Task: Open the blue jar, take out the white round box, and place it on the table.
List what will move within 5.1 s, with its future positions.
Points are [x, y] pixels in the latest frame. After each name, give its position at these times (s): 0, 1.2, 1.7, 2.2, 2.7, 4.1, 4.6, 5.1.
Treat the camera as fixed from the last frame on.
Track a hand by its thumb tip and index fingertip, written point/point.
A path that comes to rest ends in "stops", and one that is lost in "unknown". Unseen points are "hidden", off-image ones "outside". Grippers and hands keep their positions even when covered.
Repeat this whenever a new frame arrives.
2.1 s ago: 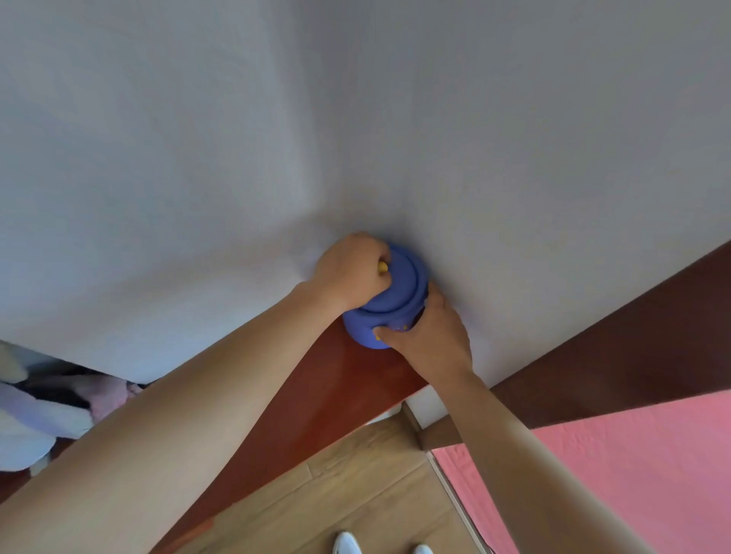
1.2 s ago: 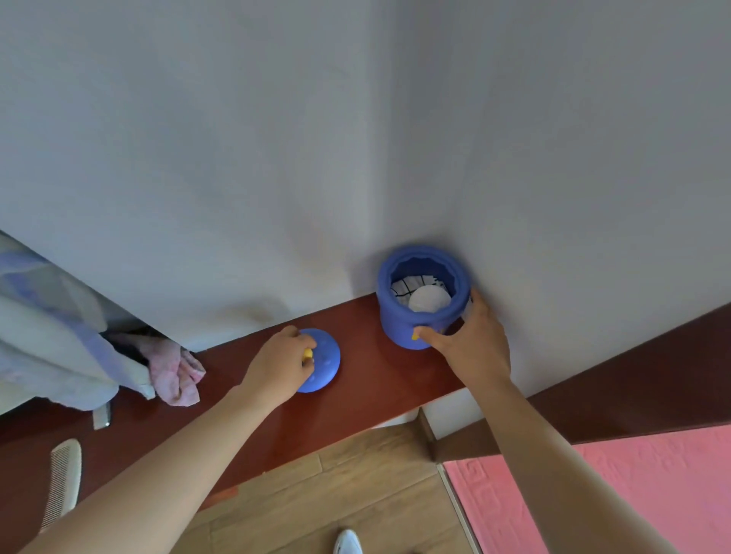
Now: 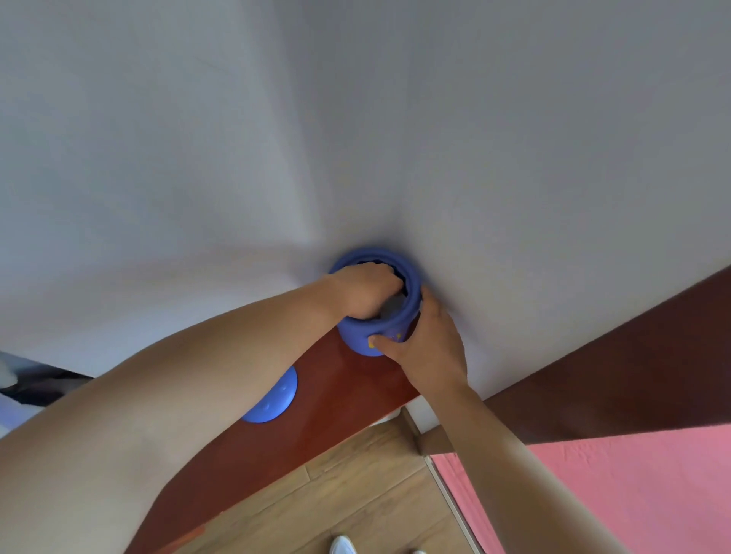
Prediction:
blue jar lid with yellow knob: [267, 394] [267, 394] [267, 394] [267, 394] [267, 394] [310, 274] [381, 270] [382, 281]
white round box: [393, 305] [382, 291] [347, 285] [219, 358] [193, 418] [129, 459] stops
left hand: [385, 298]/[391, 293] [371, 310]/[368, 296] [345, 307]/[352, 262] [226, 380]/[228, 324] [203, 441]/[195, 390] [291, 277]/[295, 259] [367, 264]/[372, 256] [367, 278]/[370, 275]

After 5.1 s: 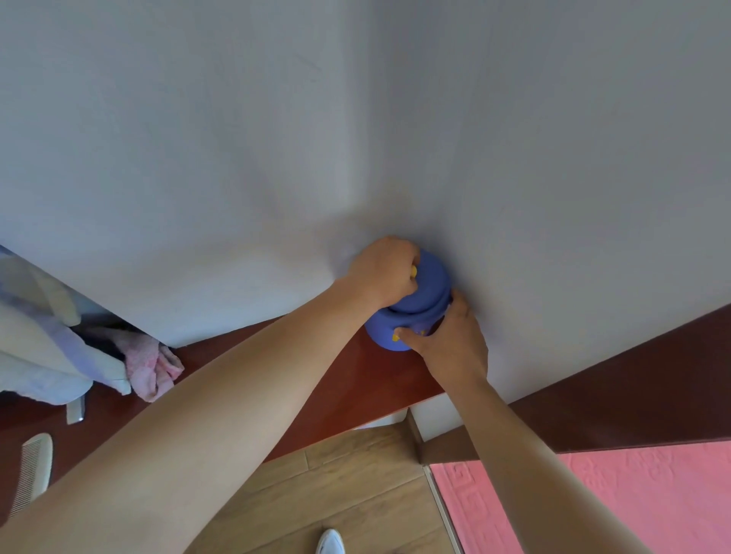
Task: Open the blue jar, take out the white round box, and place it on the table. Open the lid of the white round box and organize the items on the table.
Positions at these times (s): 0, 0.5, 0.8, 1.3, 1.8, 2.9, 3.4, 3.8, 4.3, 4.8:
white round box: [208, 383] [208, 383] [208, 383] [189, 388] [182, 390] [59, 469] [56, 473] [43, 471] [58, 470] [80, 465]
left hand: [403, 274]/[405, 271] [402, 271]/[407, 269] [397, 278]/[395, 255] [217, 386]/[217, 359] [224, 403]/[205, 369] [128, 464]/[109, 434] [126, 467]/[114, 446] [124, 474]/[107, 431] [132, 475]/[109, 419] [131, 479]/[113, 415]
right hand: [397, 329]/[439, 294] [397, 329]/[438, 290] [400, 337]/[447, 304] [309, 374]/[317, 352] [230, 404]/[243, 348] [129, 466]/[137, 407] [108, 475]/[127, 421] [93, 462]/[114, 426] [93, 464]/[104, 429] [97, 432]/[113, 408]

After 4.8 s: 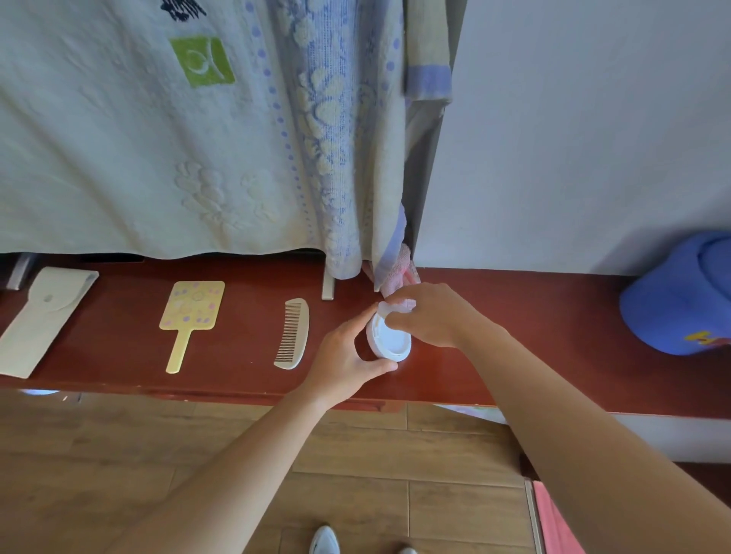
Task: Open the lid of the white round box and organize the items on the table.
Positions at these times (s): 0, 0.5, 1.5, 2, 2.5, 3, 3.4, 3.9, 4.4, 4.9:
left hand: [397, 368]/[392, 304] [393, 377]/[380, 319] [373, 363]/[361, 313] [291, 322]/[288, 280] [196, 350]/[190, 306] [8, 345]/[11, 304] outside outside [19, 304]/[30, 282] [49, 287]/[54, 293]
right hand: [385, 313]/[383, 298] [371, 294]/[408, 310] [403, 275]/[414, 286] [411, 328]/[413, 284] [327, 323]/[338, 290] [120, 337]/[145, 309] [14, 340]/[46, 311] [22, 319]/[46, 298] [54, 306]/[69, 279] [62, 293]/[77, 284]

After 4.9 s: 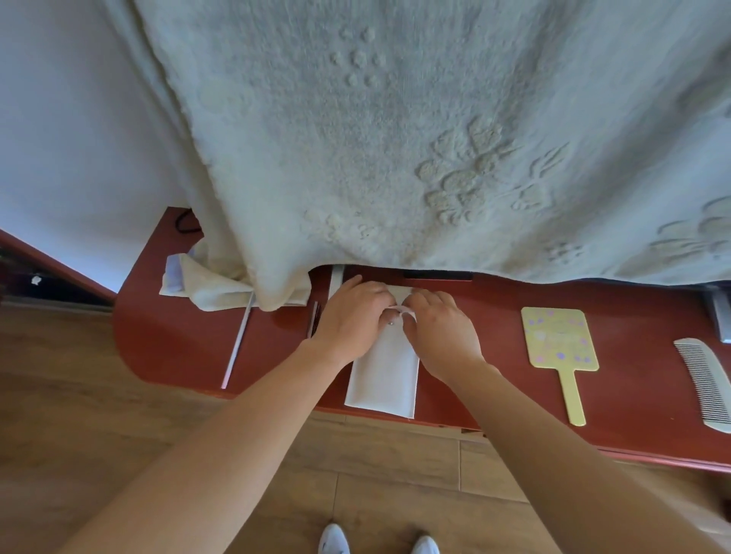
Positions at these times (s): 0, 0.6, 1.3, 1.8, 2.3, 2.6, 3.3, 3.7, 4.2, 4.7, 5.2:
white snap pouch: [385, 354] [401, 343] [412, 353] [434, 370] [447, 365] [435, 363] [423, 345] [427, 348] [429, 351] [431, 345] [431, 345]
makeup brush in clear sleeve: hidden hidden [434, 293] [452, 104] [392, 272] [377, 313] [360, 360] [371, 340] [374, 347] [343, 373] [343, 373]
left hand: [394, 307]/[390, 313] [398, 226]/[395, 217] [431, 275]/[424, 275] [337, 91]/[335, 97] [432, 275]/[421, 261] [424, 310]/[419, 286] [394, 287]/[390, 296] [376, 301]/[375, 287] [390, 303]/[378, 292] [302, 313]/[300, 315] [321, 343]/[302, 337]
right hand: [406, 315]/[409, 303] [399, 342]/[403, 329] [411, 353]/[413, 341] [435, 370]/[431, 360] [445, 351]/[443, 346] [447, 346]/[429, 332] [422, 312]/[421, 310] [429, 320]/[438, 315] [429, 324]/[464, 311] [380, 321]/[381, 322] [340, 322]/[319, 295]

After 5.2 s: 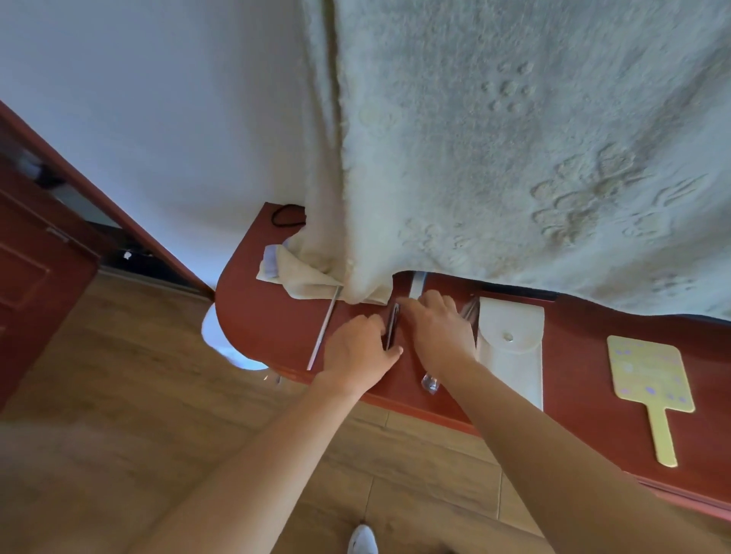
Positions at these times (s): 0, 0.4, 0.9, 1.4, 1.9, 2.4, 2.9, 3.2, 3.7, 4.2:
dark cosmetic pen: [391, 327] [376, 325] [399, 324] [376, 316] [382, 315] [367, 339] stops
short dark pen cap: hidden hidden hidden [426, 315] [415, 323] hidden hidden hidden hidden [410, 328]
thin white cosmetic pencil: [323, 329] [323, 329] [323, 329] [323, 329] [323, 329] [323, 329] [326, 312] [340, 316] [350, 307] [344, 310]
small pencil cap: hidden hidden hidden hidden hidden hidden hidden hidden [285, 313] [309, 304]
left hand: [401, 342]/[383, 334] [384, 326]/[381, 318] [399, 326]/[384, 326] [383, 321]/[370, 328] [392, 323]/[378, 323] [335, 320]/[319, 320] [312, 317]/[313, 315] [327, 320]/[320, 326] [282, 313]/[299, 313] [309, 307]/[310, 303]
right hand: [418, 325]/[401, 297] [405, 318]/[396, 313] [419, 327]/[409, 321] [422, 324]/[425, 316] [411, 323]/[423, 319] [409, 307]/[411, 310] [347, 315]/[343, 297] [369, 310]/[360, 308] [375, 312]/[375, 308] [352, 325]/[352, 337]

